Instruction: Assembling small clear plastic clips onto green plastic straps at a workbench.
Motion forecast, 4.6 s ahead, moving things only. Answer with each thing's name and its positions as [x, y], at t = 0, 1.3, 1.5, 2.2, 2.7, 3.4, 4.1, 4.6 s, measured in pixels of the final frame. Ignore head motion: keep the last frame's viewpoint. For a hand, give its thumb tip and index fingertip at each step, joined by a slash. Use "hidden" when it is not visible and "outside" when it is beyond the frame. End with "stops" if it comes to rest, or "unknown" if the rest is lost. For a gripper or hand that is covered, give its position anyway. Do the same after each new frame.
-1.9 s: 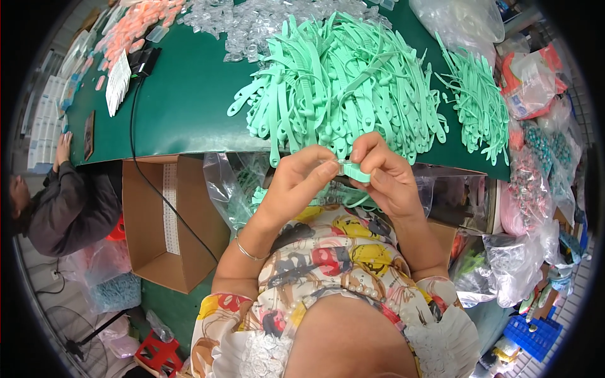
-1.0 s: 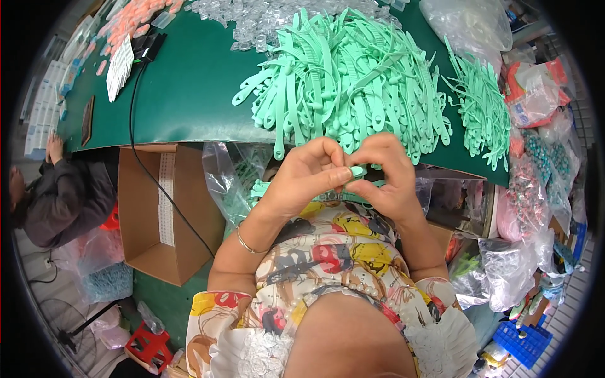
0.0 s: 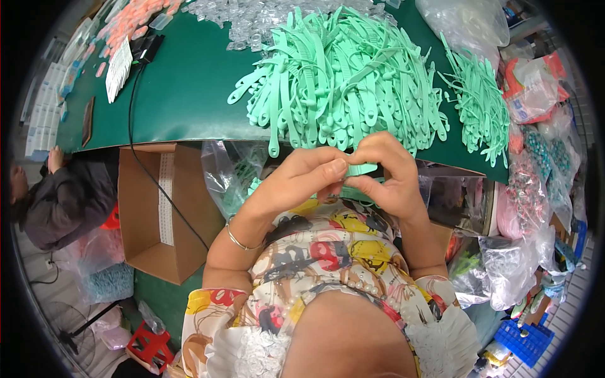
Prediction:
long green plastic strap: hidden hidden hidden [294, 15] [356, 14] [486, 143] [378, 129] [389, 170]
thin green plastic strap: hidden hidden [452, 80] hidden hidden [455, 121] hidden hidden
small clear plastic clip: hidden hidden hidden hidden hidden hidden [353, 122] [360, 148]
left hand: [347, 166]/[346, 181] [280, 182]/[284, 169] [276, 116]/[275, 110] [301, 37]/[295, 25] [342, 68]/[345, 58] [263, 40]/[250, 40] [342, 117]/[351, 119] [340, 133]/[356, 145]
right hand: [351, 181]/[354, 159] [461, 90]/[460, 80] [462, 88]/[460, 80] [440, 52]/[424, 50] [351, 26]/[338, 25] [531, 89]/[513, 78] [380, 133]/[374, 118] [364, 155]/[369, 138]

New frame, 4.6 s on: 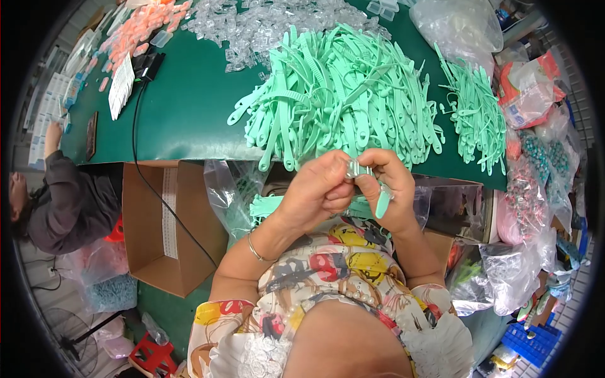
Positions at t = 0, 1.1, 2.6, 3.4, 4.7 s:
small clear plastic clip: [353, 169] [346, 197] hidden [349, 188] [350, 183]
left hand: [333, 155]/[349, 167] [342, 187]/[345, 193] [359, 203]/[363, 213] [334, 184]/[341, 181] [334, 173]/[337, 202]
right hand: [357, 175]/[361, 158] [350, 199]/[359, 184] [408, 181]/[407, 196] [361, 205]/[370, 182] [359, 181]/[353, 184]

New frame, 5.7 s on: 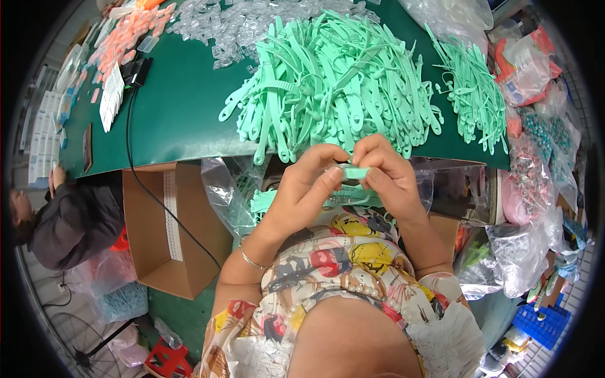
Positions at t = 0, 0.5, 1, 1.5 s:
thin green plastic strap: [355, 173] [349, 181] [349, 173] [355, 205]
small clear plastic clip: [338, 171] [333, 184] hidden hidden
left hand: [339, 172]/[344, 169] [330, 177]/[330, 183] [342, 180]/[333, 165] [343, 208]/[341, 215]
right hand: [358, 186]/[361, 176] [345, 192]/[345, 171] [360, 180]/[366, 173] [364, 198]/[368, 212]

